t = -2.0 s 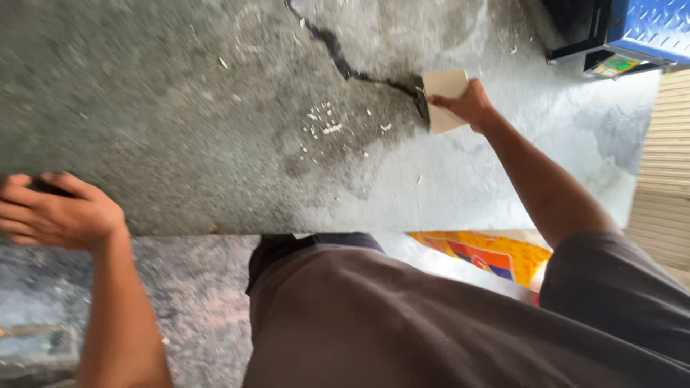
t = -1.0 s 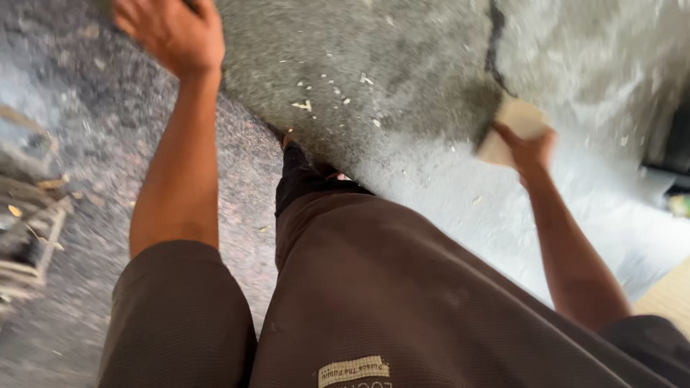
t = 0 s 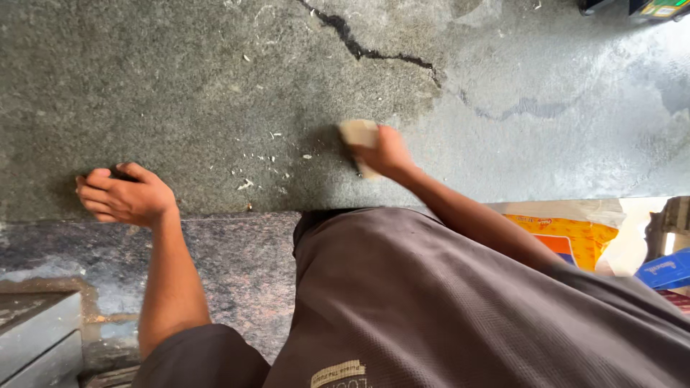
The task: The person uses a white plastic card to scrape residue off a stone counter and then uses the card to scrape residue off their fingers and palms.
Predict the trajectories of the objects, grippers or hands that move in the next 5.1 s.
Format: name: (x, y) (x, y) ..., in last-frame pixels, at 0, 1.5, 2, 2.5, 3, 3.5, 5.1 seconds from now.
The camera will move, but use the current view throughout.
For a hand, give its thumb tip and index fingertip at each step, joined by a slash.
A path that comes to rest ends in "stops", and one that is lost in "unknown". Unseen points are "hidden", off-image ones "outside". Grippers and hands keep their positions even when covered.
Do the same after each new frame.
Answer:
white plastic scraper card: (361, 147) (364, 181) (310, 158) (257, 77) (340, 149) (362, 156) (541, 116)
left hand: (118, 167)/(100, 170) (94, 159)/(80, 161) (91, 165)/(75, 166) (86, 161)/(67, 162) (94, 157)/(74, 159) (101, 157)/(82, 160) unknown
right hand: (359, 147)/(375, 136) (347, 179)/(365, 173) (298, 155)/(313, 142) (253, 79)/(271, 61) (324, 148)/(353, 136) (346, 155)/(366, 143) (540, 106)/(577, 120)

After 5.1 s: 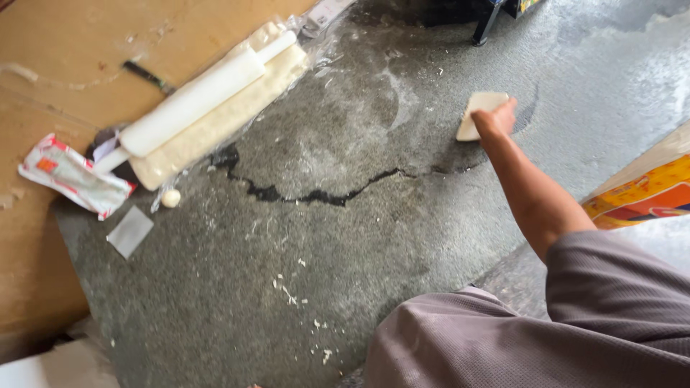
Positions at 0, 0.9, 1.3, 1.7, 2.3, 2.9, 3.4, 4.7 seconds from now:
white plastic scraper card: (482, 115) (310, 155) (241, 171) (225, 190) (253, 169) (230, 173) (223, 183) (298, 215)

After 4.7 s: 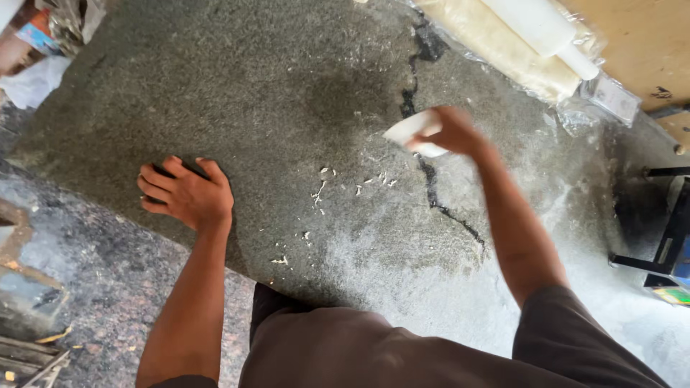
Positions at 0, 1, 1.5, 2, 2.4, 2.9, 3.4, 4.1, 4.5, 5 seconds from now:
white plastic scraper card: (416, 134) (453, 141) (491, 142) (593, 130) (544, 111) (408, 43) (337, 156) (350, 212) (307, 218) (373, 287)
left hand: (194, 157)/(176, 162) (194, 165)/(174, 166) (209, 159)/(190, 160) (212, 167)/(194, 166) (207, 176)/(191, 175) (215, 176)/(195, 179) (214, 171)/(191, 173) (214, 177)/(187, 179) (214, 175)/(189, 174) (194, 191)/(173, 183)
right hand: (414, 148)/(419, 121) (436, 140)/(450, 133) (483, 139)/(495, 140) (587, 126)/(629, 126) (534, 104)/(558, 91) (395, 49)/(408, 10) (333, 174)/(324, 133) (337, 214)/(363, 179) (305, 225)/(317, 190) (368, 273)/(386, 266)

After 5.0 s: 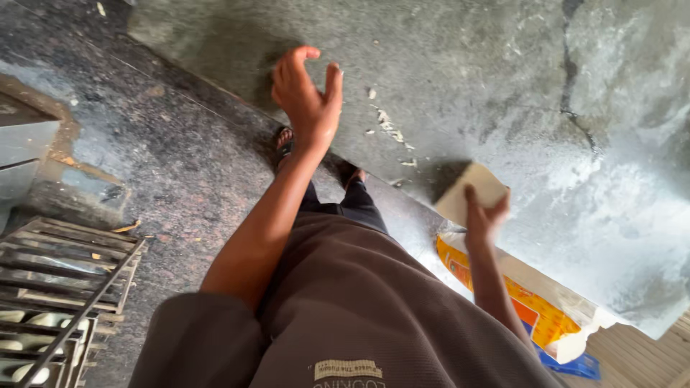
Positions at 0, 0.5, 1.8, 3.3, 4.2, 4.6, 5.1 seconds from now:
white plastic scraper card: (471, 195) outside (200, 183) (294, 73) (499, 178) (579, 211) (561, 210)
left hand: (330, 63)/(310, 51) (83, 140)/(82, 146) (116, 172)/(118, 160) (105, 117)/(113, 115) (355, 59)/(349, 22) (359, 50)/(344, 34) unknown
right hand: (468, 181)/(486, 174) outside (218, 202)/(217, 190) (289, 69)/(321, 76) (499, 180)/(524, 186) (577, 211)/(592, 220) (553, 219)/(565, 222)

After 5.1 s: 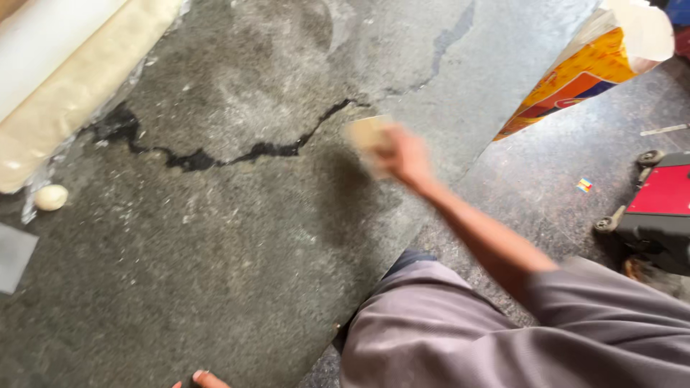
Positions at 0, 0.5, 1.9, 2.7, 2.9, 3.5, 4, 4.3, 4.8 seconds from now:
white plastic scraper card: (372, 144) (552, 88) outside outside outside outside outside outside outside
right hand: (379, 156)/(386, 139) (486, 78)/(503, 62) (67, 365)/(54, 365) outside outside outside outside outside outside

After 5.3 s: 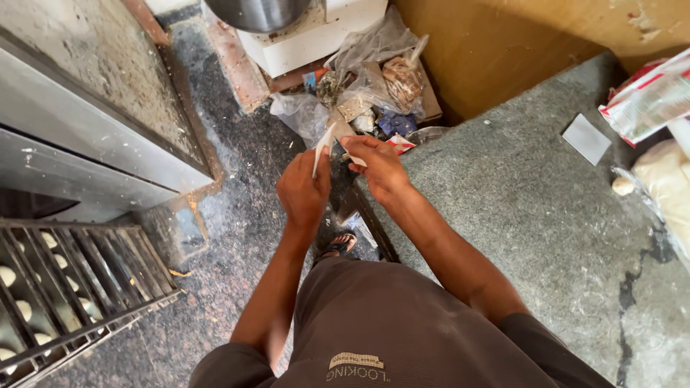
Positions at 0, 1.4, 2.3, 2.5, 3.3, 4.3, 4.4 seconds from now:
white plastic scraper card: (325, 148) (444, 169) stops
left hand: (326, 151)/(320, 160) (456, 168)/(456, 161) (418, 145)/(417, 142) (421, 140)/(423, 129) (417, 136)/(416, 129) (383, 112)/(402, 121) (411, 148)/(420, 159)
right hand: (349, 140)/(346, 137) (568, 164)/(531, 146) (528, 145)/(471, 125) (526, 150)/(446, 127) (481, 149)/(414, 137) (414, 200)/(433, 172) (414, 217)/(433, 191)

